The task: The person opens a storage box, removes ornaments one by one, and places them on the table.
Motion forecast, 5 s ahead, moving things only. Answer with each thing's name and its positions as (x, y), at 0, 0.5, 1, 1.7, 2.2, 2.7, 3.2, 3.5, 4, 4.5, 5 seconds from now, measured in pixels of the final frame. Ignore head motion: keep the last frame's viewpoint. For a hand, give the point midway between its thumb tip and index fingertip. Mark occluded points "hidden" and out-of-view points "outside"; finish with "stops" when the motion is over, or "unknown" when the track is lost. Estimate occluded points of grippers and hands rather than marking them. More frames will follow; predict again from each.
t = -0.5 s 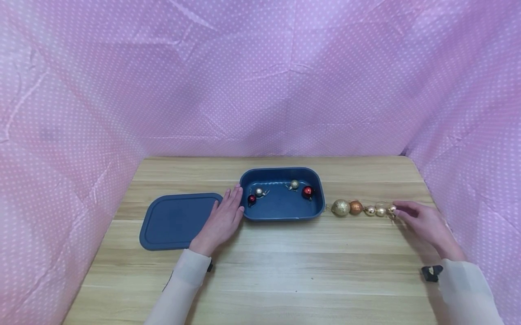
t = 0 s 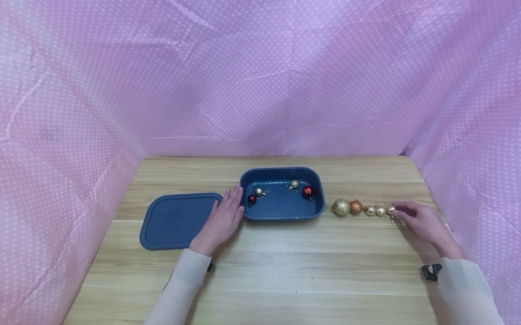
right hand: (395, 209) (394, 210) (397, 207) (402, 199) (380, 197) (337, 203) (294, 205) (275, 203) (256, 201) (250, 201) (249, 201)

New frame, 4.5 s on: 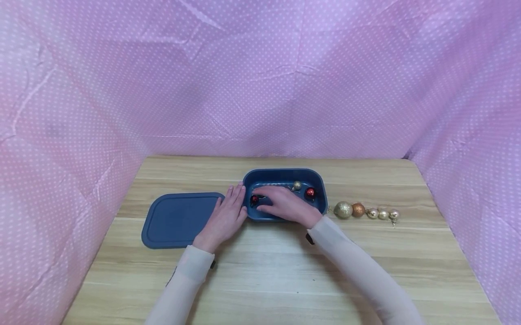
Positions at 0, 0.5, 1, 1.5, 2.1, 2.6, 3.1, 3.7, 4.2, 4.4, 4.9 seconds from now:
small dark red ball ornament: (255, 200) (255, 200) (254, 201) (254, 204) (257, 200) (264, 195) (276, 192) (292, 190) (306, 189) (313, 191) (332, 195)
right hand: (253, 202) (251, 201) (251, 202) (250, 205) (253, 201) (262, 196) (274, 195) (290, 192) (306, 193) (313, 194) (334, 199)

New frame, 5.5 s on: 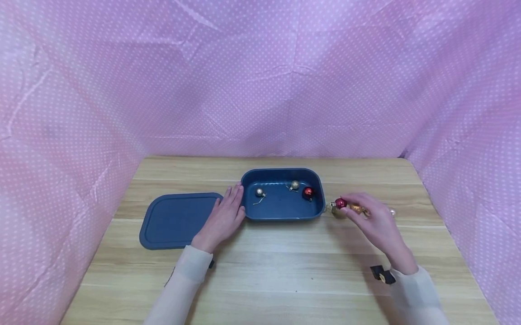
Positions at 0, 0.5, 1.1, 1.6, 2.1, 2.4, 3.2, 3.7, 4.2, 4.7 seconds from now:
small dark red ball ornament: (340, 203) (340, 212) (337, 218) (335, 222) (333, 223) stops
right hand: (342, 206) (342, 214) (338, 222) (335, 225) (334, 226) (334, 226) (333, 228) (339, 222) (322, 208) (293, 198)

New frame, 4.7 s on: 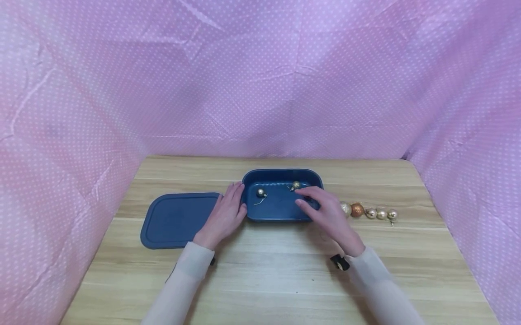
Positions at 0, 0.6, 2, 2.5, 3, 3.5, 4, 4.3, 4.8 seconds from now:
small shiny gold ball ornament: (260, 192) (260, 192) (261, 193) (263, 188) (268, 184) (276, 181) (286, 179) (293, 177) (310, 176)
right hand: (295, 199) (261, 190) (256, 193) (260, 188) (267, 184) (275, 181) (286, 179) (294, 177) (312, 177)

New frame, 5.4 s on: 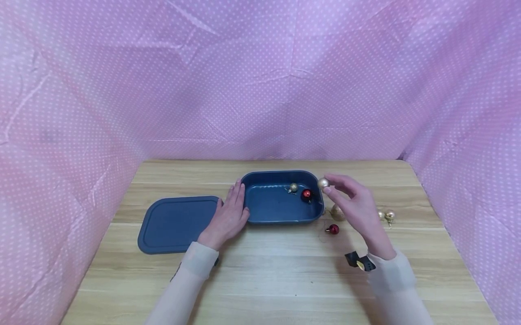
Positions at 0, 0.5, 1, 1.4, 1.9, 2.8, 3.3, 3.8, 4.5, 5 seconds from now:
small shiny gold ball ornament: (323, 183) (335, 188) (343, 195) (348, 201) (351, 211) (349, 222) (347, 226) stops
right hand: (324, 184) (337, 189) (345, 195) (350, 202) (354, 211) (351, 223) (349, 227) (348, 230) (346, 230) (354, 221)

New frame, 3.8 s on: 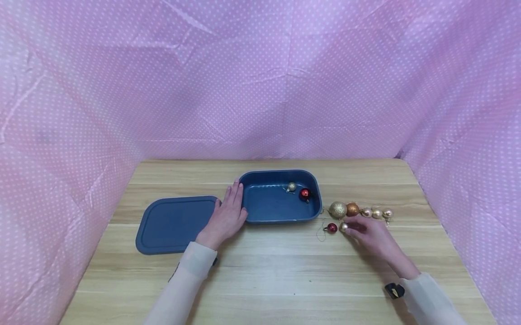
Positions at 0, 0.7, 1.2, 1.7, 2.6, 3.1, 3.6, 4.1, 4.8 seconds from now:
small glittery gold ball ornament: (291, 186) (291, 186) (291, 186) (291, 186) (291, 186) (288, 188) (285, 190) stops
right hand: (346, 228) (344, 228) (352, 220) (337, 207) (293, 185) (284, 183) (281, 187) (279, 191) (279, 191)

